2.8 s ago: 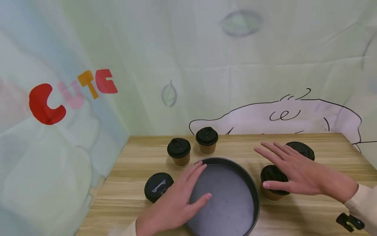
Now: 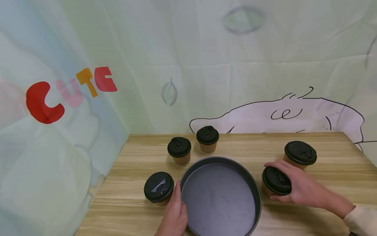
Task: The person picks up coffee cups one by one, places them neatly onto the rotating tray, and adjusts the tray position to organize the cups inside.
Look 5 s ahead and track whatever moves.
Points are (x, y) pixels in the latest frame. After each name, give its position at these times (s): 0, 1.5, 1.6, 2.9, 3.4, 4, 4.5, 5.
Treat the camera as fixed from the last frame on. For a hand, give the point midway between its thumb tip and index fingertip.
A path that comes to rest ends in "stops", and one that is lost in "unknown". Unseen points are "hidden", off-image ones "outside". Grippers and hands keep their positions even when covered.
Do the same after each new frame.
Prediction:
brown paper cup with black lid: (276, 183) (274, 169) (270, 169) (206, 209) (201, 214) stops
right hand: (258, 181) (256, 166) (251, 166) (189, 208) (185, 213) (185, 214) (187, 214) (209, 168)

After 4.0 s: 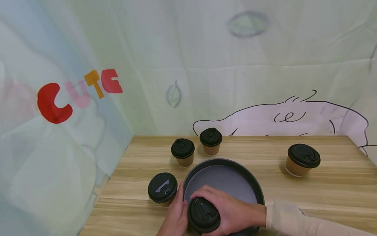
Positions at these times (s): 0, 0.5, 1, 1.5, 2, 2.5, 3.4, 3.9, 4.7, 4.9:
brown paper cup with black lid: (204, 215) (205, 214) (205, 214) (205, 214) (205, 214) (202, 211) (197, 204) (195, 198) (194, 189) (194, 187)
right hand: (188, 214) (191, 214) (212, 169) (223, 160) (224, 161) (227, 162) (235, 168) (240, 173) (246, 185) (247, 188)

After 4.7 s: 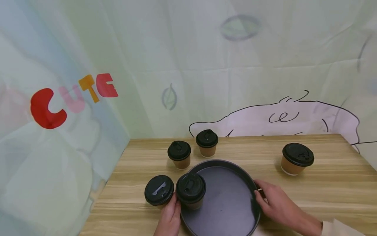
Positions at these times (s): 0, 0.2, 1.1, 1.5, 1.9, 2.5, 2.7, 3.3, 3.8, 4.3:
right hand: (243, 186) (244, 188) (257, 159) (280, 141) (291, 140) (285, 144) (284, 145) (282, 147) stops

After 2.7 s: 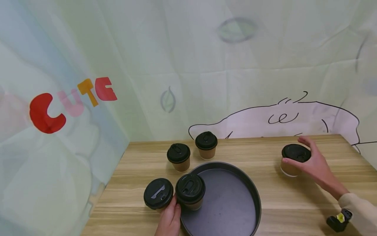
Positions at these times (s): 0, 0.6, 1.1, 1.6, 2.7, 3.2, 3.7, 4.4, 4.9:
brown paper cup with black lid: (295, 160) (295, 160) (294, 159) (293, 157) (242, 183) (224, 203) (214, 215) (211, 217) (210, 218)
right hand: (283, 146) (282, 148) (281, 150) (280, 149) (226, 176) (209, 197) (200, 210) (197, 212) (196, 213)

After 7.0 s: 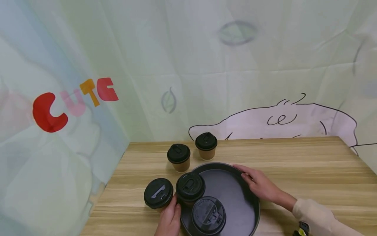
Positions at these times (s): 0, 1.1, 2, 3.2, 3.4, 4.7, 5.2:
brown paper cup with black lid: (191, 188) (195, 179) (201, 174) stops
brown paper cup with black lid: (208, 216) (200, 211) (195, 204) stops
right hand: (229, 168) (238, 179) (243, 192) (231, 163) (227, 153) (207, 136) (202, 138)

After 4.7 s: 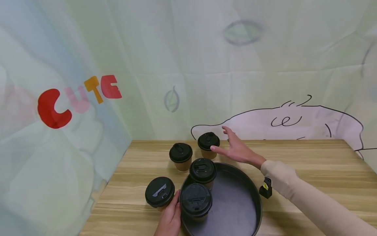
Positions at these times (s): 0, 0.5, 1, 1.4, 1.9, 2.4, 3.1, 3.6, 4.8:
brown paper cup with black lid: (209, 146) (209, 146) (209, 146) (208, 145) (208, 146) (216, 145) (235, 144) (248, 149) (235, 192)
right hand: (210, 136) (204, 137) (202, 139) (200, 140) (199, 143) (208, 142) (227, 140) (239, 145) (224, 191)

